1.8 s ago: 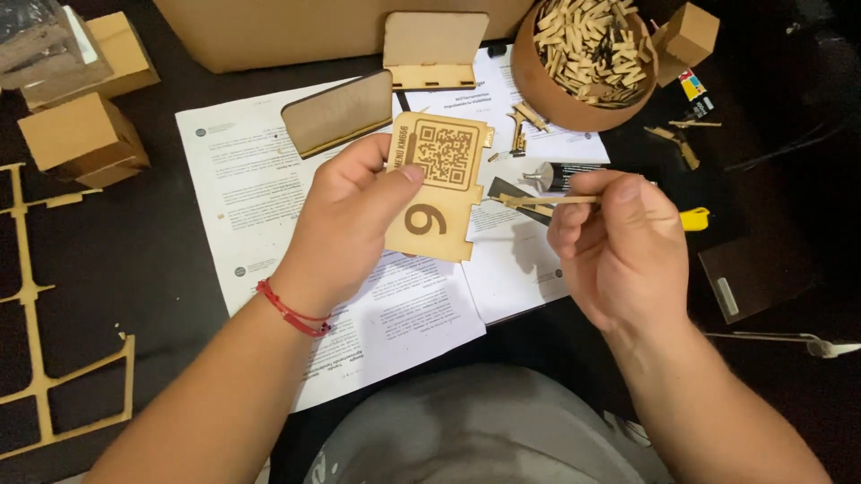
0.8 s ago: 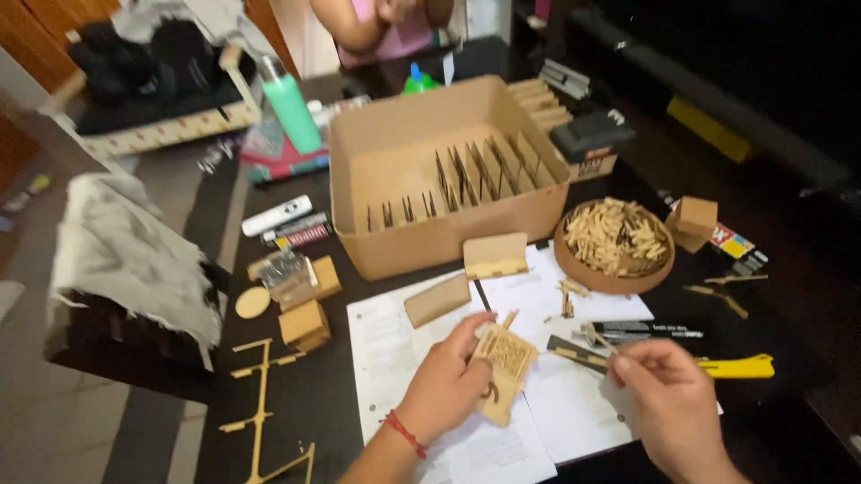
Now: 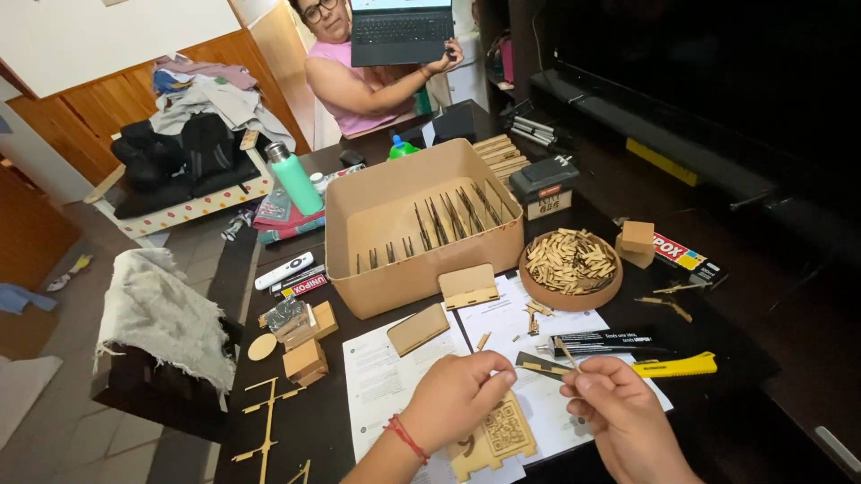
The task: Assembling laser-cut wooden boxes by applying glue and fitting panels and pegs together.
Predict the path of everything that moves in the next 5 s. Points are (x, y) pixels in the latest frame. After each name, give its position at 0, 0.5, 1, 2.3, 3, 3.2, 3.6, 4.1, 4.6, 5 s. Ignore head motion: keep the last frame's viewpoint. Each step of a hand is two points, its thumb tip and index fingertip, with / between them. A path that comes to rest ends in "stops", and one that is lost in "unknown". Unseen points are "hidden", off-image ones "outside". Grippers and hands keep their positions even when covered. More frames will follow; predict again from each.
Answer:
wooden panel with QR code and number 6: (492, 436) (492, 436) (492, 436) (492, 436) (492, 436) (492, 436) (492, 436) (492, 436) (499, 397) (487, 379)
thin wooden applicator stick: (569, 358) (582, 355) (587, 356) (582, 374) (581, 381) (581, 379) (652, 331) (698, 333) (525, 436) (500, 410)
left hand: (508, 373)/(510, 384) (542, 365)/(541, 362) (563, 370)/(549, 361) (560, 366)/(560, 347) (557, 367)/(557, 352) (553, 367)/(553, 352) (543, 365)/(543, 350) (538, 355)/(541, 352) (484, 329)/(489, 336) (433, 329)/(464, 330)
right hand: (578, 377)/(581, 369) (588, 376)/(591, 369) (592, 382)/(596, 371) (584, 394)/(593, 381) (579, 398)/(588, 386) (582, 398)/(591, 385) (652, 355)/(668, 346) (693, 351)/(707, 346) (536, 449)/(540, 439) (498, 421)/(500, 405)

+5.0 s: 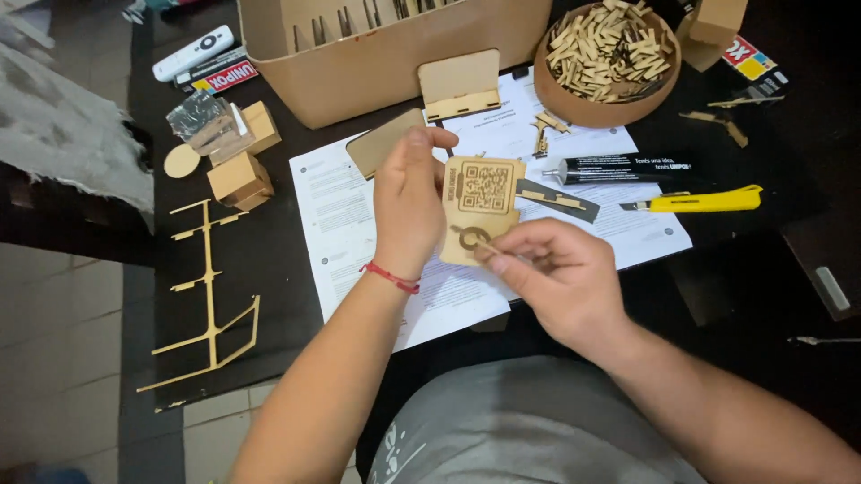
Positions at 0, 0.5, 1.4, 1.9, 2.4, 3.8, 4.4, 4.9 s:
wooden panel with QR code and number 6: (478, 210) (440, 185) (438, 189) (437, 190) (435, 190) (423, 186) stops
thin wooden applicator stick: (495, 250) (552, 210) (523, 200) (525, 198) (508, 223) (513, 234) (509, 243) (509, 249)
left hand: (408, 139)/(454, 143) (446, 165)/(439, 137) (449, 172)/(442, 145) (446, 174)/(439, 146) (442, 171)/(439, 145) (440, 167)/(431, 141) stops
right hand: (492, 262)/(496, 244) (566, 221)/(574, 212) (554, 196)/(537, 201) (534, 207)/(535, 196) (508, 228)/(509, 223) (533, 236)/(526, 231) (530, 247)/(522, 248) (536, 248)/(523, 250)

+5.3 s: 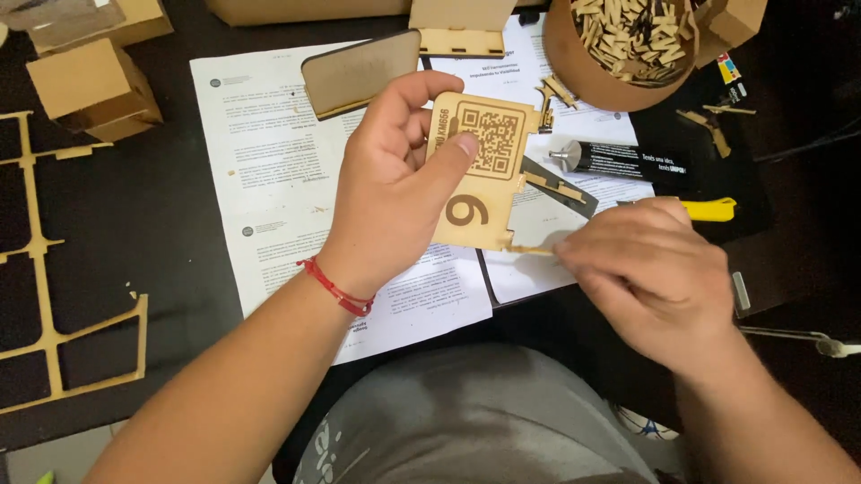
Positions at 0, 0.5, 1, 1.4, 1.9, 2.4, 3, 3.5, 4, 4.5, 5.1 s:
thin wooden applicator stick: (541, 250) (540, 240) (552, 255) (535, 240) (544, 241) (540, 240) (526, 244) (550, 240) (551, 266) (601, 220) (557, 222)
left hand: (469, 137)/(459, 90) (468, 133)/(457, 92) (467, 132)/(455, 92) (466, 134)/(457, 93) (467, 133)/(458, 94) (468, 133)/(459, 93) (468, 136)/(459, 98) (472, 138)/(466, 97) (469, 135)/(460, 92) (483, 145)/(470, 105) (484, 148)/(472, 108)
right hand: (566, 253)/(564, 258) (575, 240)/(561, 245) (577, 251)/(585, 259) (554, 244)/(550, 254) (572, 248)/(569, 256) (568, 248)/(563, 243) (548, 250)/(545, 246) (582, 247)/(576, 245) (575, 272)/(568, 273) (622, 223)/(612, 218) (590, 222)/(573, 219)

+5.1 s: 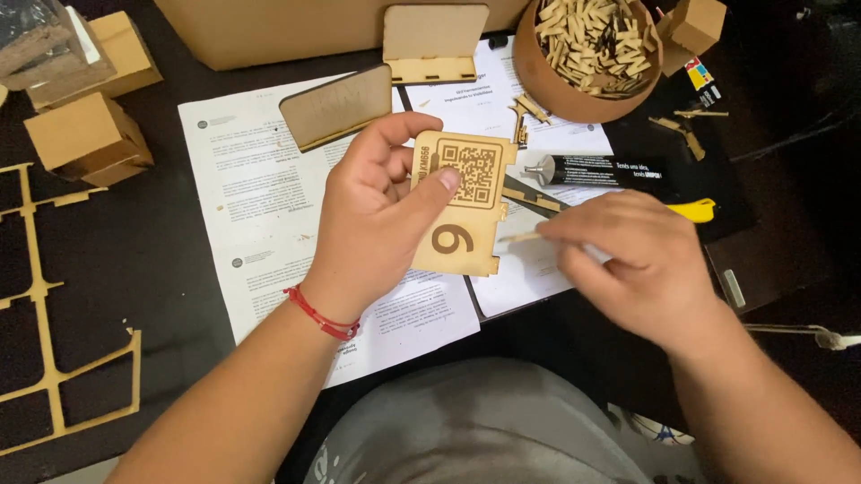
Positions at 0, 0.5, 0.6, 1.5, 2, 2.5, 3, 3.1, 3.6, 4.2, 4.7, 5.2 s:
wooden panel with QR code and number 6: (457, 203) (458, 202) (460, 203) (473, 181) (472, 130) (461, 116) (478, 132) (475, 132) (473, 140) (471, 143) (470, 149) (471, 154)
thin wooden applicator stick: (530, 237) (547, 213) (529, 223) (622, 204) (632, 199) (579, 159) (561, 176) (554, 177) (545, 177) (561, 154) (549, 177) (543, 186)
black glue tube: (596, 171) (596, 171) (596, 171) (596, 171) (596, 171) (597, 180) (583, 191) stops
left hand: (452, 173)/(439, 136) (451, 172)/(437, 132) (453, 173)/(439, 134) (462, 184)/(447, 170) (434, 189)/(447, 160) (409, 165)/(431, 135) (442, 179)/(459, 163) stops
right hand: (561, 235)/(545, 233) (582, 210)/(564, 206) (568, 218)/(548, 212) (642, 216)/(628, 211) (658, 205)/(649, 201) (592, 164)/(590, 173) (593, 148)/(581, 166) (579, 149)/(570, 164) (571, 148)/(559, 165) (587, 143)/(571, 144) (561, 159)/(564, 155) (560, 170)/(561, 172)

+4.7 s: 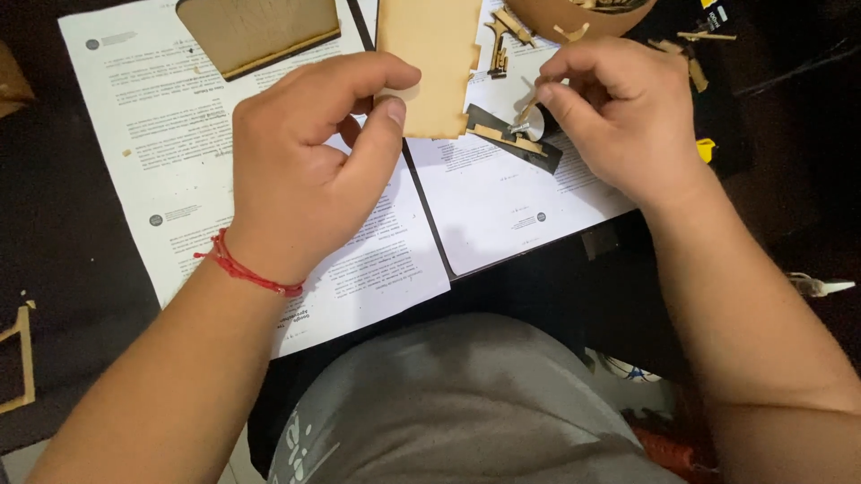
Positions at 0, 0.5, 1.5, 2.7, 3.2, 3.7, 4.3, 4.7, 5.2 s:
wooden panel with QR code and number 6: (426, 62) (428, 69) (428, 72) (430, 51) (429, 41) (438, 38) (446, 45) stops
thin wooden applicator stick: (530, 108) (522, 119) (519, 121) (530, 114) (504, 140) (499, 142) (502, 138) (500, 139) (489, 149)
left hand: (386, 104)/(409, 81) (384, 105)/(411, 82) (387, 106)/(411, 87) (391, 96)/(394, 79) (390, 98)/(391, 82) (400, 103)/(398, 88) (404, 110)/(406, 101) (398, 105)/(400, 93) (402, 106)/(401, 96)
right hand: (544, 85)/(549, 79) (543, 98)/(544, 101) (534, 102)/(530, 107) (553, 112)/(555, 122) (536, 148)/(533, 161) (531, 152)/(526, 160) (527, 145)/(525, 156) (529, 143)/(521, 147) (516, 165)/(508, 151)

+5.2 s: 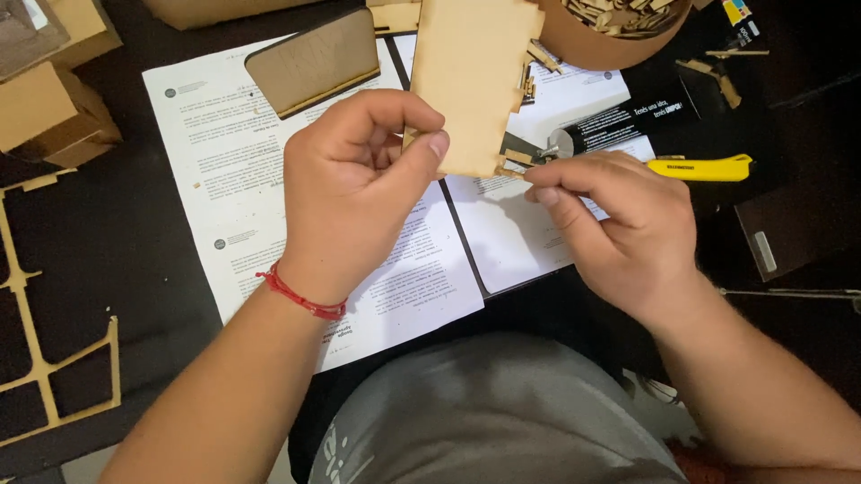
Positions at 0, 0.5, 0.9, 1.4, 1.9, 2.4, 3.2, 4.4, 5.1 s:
thin wooden applicator stick: (517, 173) (523, 178) (529, 174) (526, 164) (520, 178) (526, 165) (526, 165) (542, 158) (530, 162)
right hand: (543, 189)/(534, 175) (551, 179)/(539, 175) (562, 176)/(548, 172) (558, 171)/(546, 162) (550, 180)/(540, 175) (553, 169)/(544, 159) (563, 175)/(549, 166) (572, 162)/(561, 154) (564, 170)/(549, 158)

